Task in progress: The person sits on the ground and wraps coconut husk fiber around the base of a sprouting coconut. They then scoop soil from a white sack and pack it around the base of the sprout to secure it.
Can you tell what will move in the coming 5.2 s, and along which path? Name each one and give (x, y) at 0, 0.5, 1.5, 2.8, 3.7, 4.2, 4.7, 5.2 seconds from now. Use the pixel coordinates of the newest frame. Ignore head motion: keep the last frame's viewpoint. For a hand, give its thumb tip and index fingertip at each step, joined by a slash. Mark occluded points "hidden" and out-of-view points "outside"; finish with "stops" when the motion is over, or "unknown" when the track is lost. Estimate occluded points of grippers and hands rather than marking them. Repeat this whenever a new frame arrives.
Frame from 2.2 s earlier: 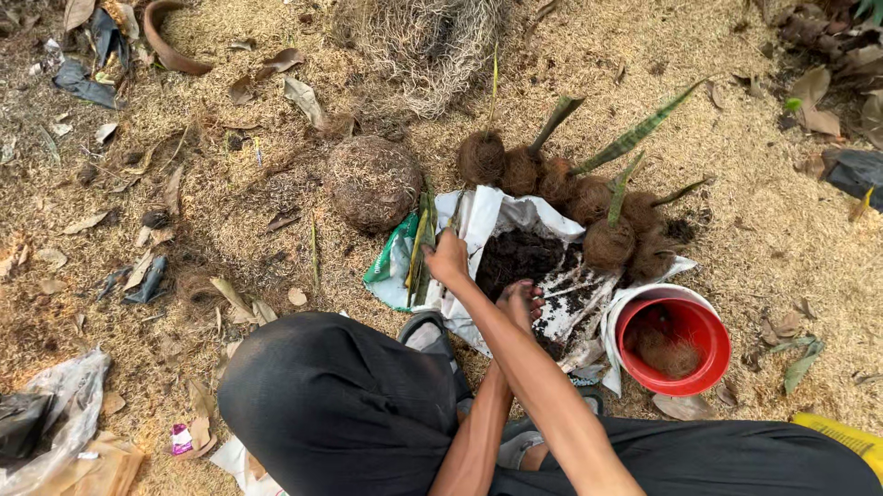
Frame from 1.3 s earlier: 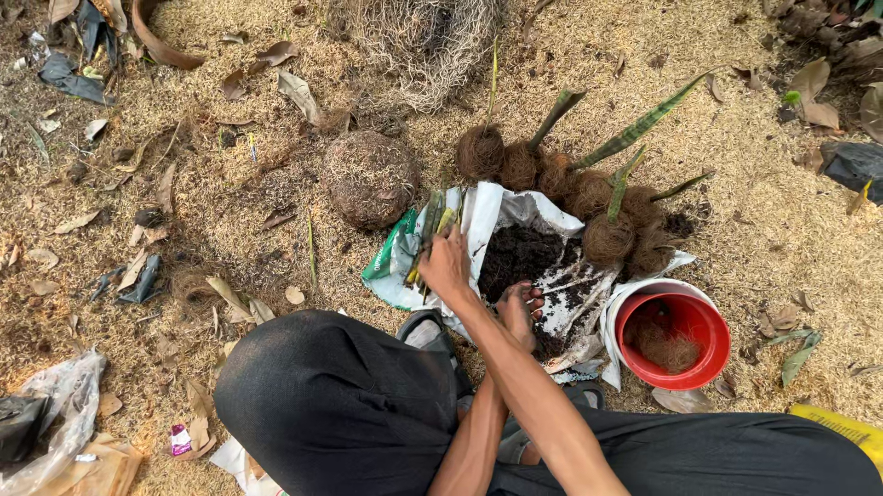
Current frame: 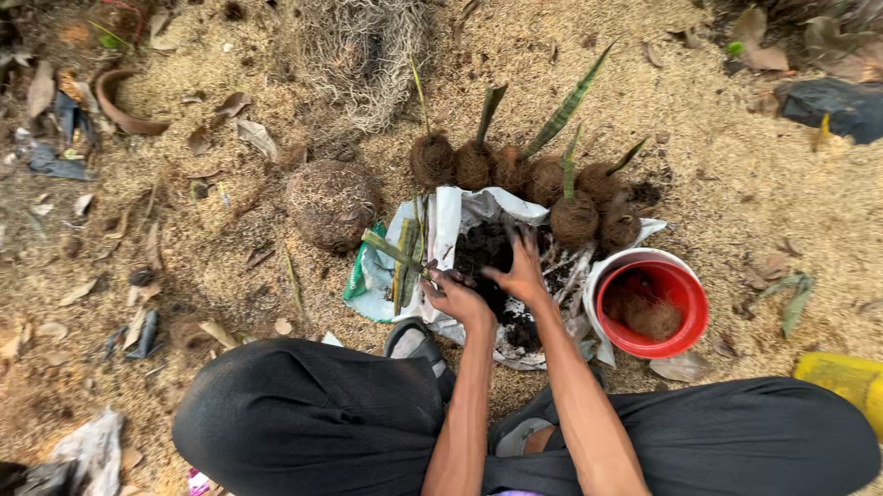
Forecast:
green snake plant leaf cutting: (400, 255) (410, 255) (413, 263) (422, 266) (412, 268) stops
left hand: (423, 260)/(425, 254) (432, 259)/(438, 255) (430, 268)/(438, 258) (433, 266)/(443, 258) (425, 270)/(434, 261) (425, 267)/(433, 258) (431, 271)/(439, 262) (426, 271)/(432, 260)
right hand: (472, 262)/(504, 208) (477, 299)/(509, 225) (490, 300)/(529, 245) (495, 314)/(535, 256) (515, 308)/(520, 258) (482, 289)/(495, 240) (478, 319)/(484, 324) (489, 331)/(485, 319)

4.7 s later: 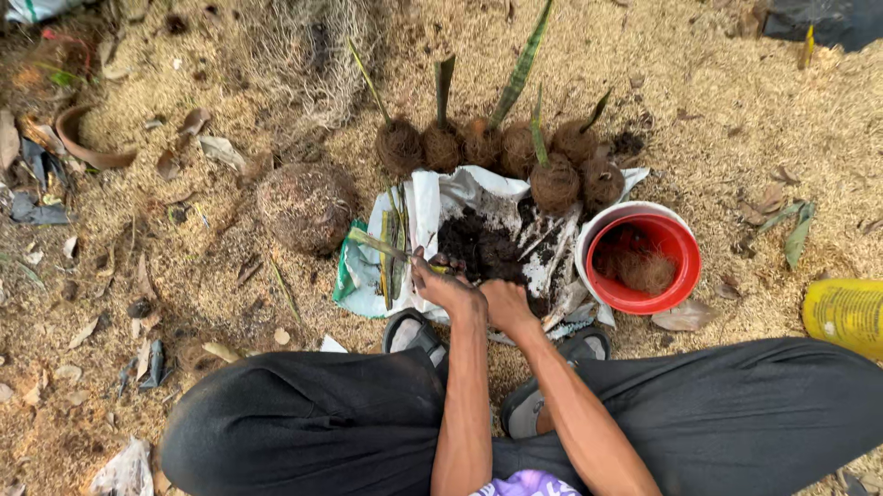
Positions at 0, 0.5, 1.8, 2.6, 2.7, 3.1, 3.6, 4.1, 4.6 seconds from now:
green snake plant leaf cutting: (395, 252) (389, 256) (375, 258) (374, 262) (377, 259) (380, 258) stops
left hand: (412, 256)/(420, 246) (407, 257)/(412, 245) (393, 262)/(403, 250) (394, 264)/(404, 252) (396, 265)/(406, 253) (398, 266)/(408, 253) (402, 264)/(411, 252) stops
right hand: (470, 296)/(478, 300) (483, 306)/(477, 295) (475, 272)/(472, 263) (500, 309)/(495, 300) (492, 348)/(493, 333) (550, 298)/(554, 290) (521, 333)/(543, 317) (514, 287)/(518, 282) (505, 347)/(507, 343)

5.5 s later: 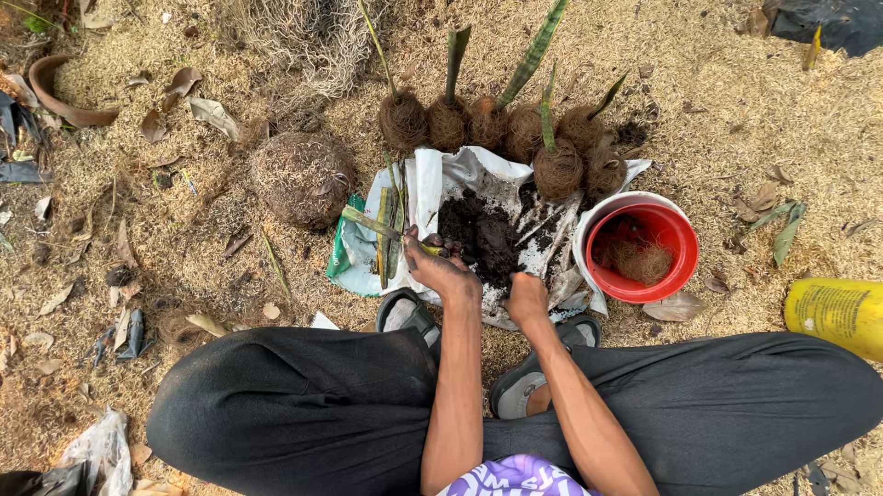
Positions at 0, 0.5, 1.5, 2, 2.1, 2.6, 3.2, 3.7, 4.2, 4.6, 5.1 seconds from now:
green snake plant leaf cutting: (389, 231) (385, 234) (375, 215) (374, 223) (378, 225) (371, 232) (370, 229) (378, 226) (378, 229) (389, 222) (381, 225)
left hand: (407, 237)/(417, 227) (403, 239)/(412, 228) (395, 221)/(404, 216) (397, 231)/(404, 223) (397, 231)/(405, 225) (389, 235)/(397, 228) (390, 234)/(397, 224) (397, 233)/(408, 226) (395, 239)/(403, 228) (406, 233)/(416, 222) (400, 236)/(409, 228)
right hand: (497, 302)/(510, 277) (514, 256)/(511, 243) (477, 213)/(497, 199) (482, 211)/(503, 198) (462, 234)/(493, 200) (491, 223)/(519, 220) (470, 260)/(469, 216) (481, 258)/(468, 250) (530, 243)/(522, 224) (469, 267)/(517, 218) (490, 264)/(507, 228)

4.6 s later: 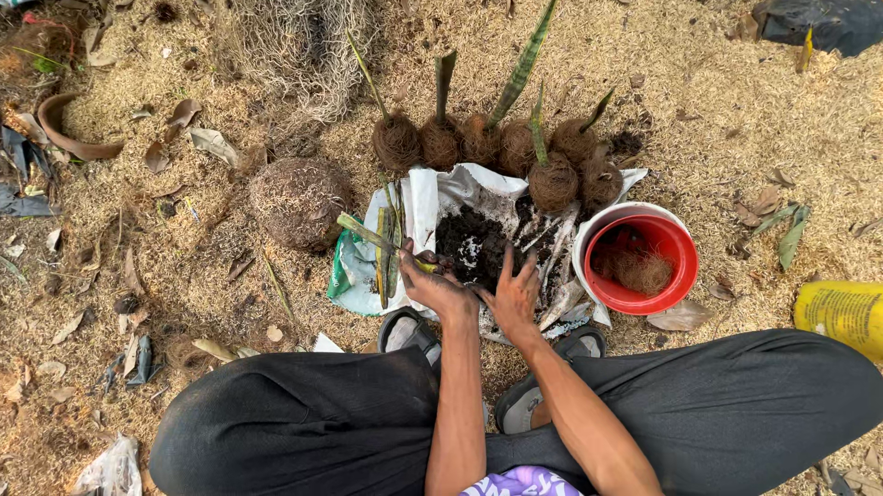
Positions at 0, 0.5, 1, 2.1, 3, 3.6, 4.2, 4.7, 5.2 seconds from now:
right hand: (468, 284)/(514, 234) (490, 279)/(505, 243) (478, 258)/(516, 230) (507, 264)/(513, 246) (491, 267)/(515, 250) (475, 279)/(518, 233) (477, 290)/(514, 234) (495, 271)/(509, 240) (484, 254)/(527, 240)

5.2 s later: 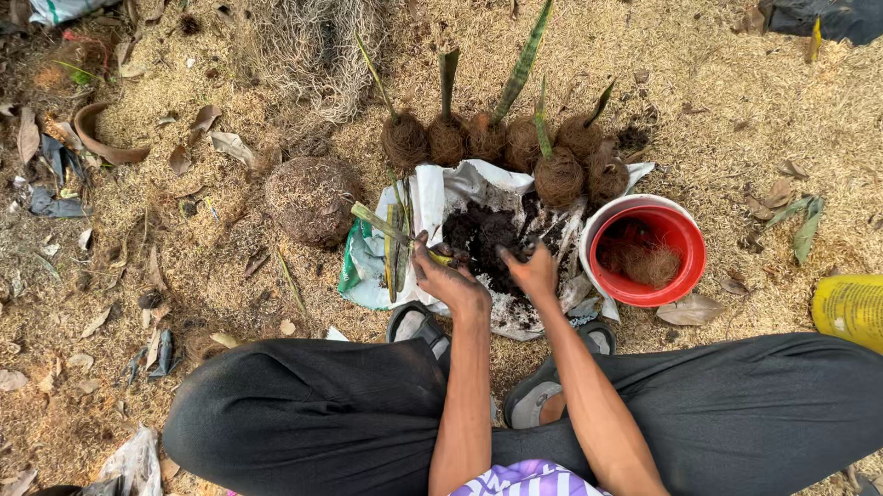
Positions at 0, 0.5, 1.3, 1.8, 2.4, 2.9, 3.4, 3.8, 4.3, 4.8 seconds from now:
green snake plant leaf cutting: (397, 234) (396, 234) (398, 233) (398, 233) (406, 227) (411, 225) stops
ball of dark soil: (512, 252) (499, 251) (489, 258) (528, 246) (508, 248) (520, 254) (513, 243) (516, 252) (505, 249) (520, 254)
right hand: (490, 243)/(533, 230) (509, 266)/(512, 229) (476, 271)/(481, 247) (536, 213)/(524, 230) (516, 218)/(504, 226) (533, 206)/(528, 240) (516, 217)/(501, 225) (525, 211)/(519, 239) (522, 211)/(496, 231) (540, 209)/(531, 241)

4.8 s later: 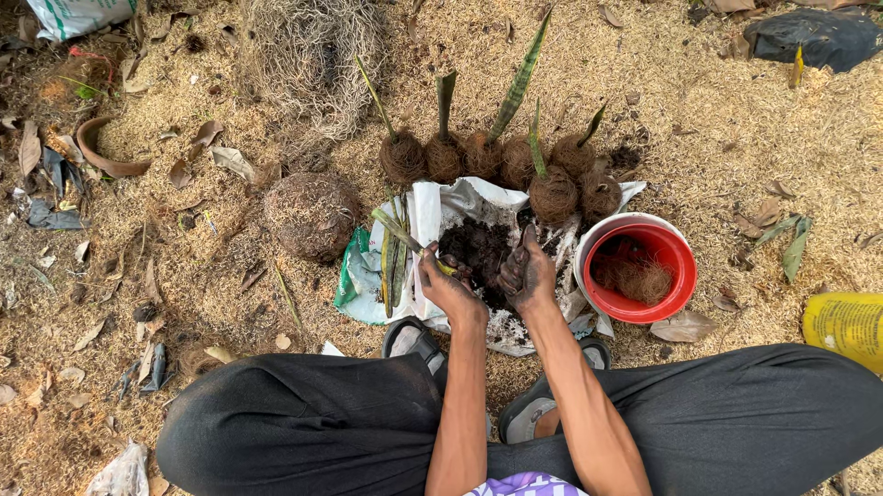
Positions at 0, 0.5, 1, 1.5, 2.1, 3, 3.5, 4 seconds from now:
ball of dark soil: (515, 271) (521, 258) (516, 270) (519, 257) (508, 251) (516, 254) (522, 265) (511, 263)
right hand: (534, 228)/(525, 259) (535, 226)/(513, 232) (516, 225)/(519, 255) (536, 221)/(521, 235) (526, 219)/(500, 228) (528, 214)/(499, 236) (545, 216)/(528, 250) (518, 224)/(497, 242)

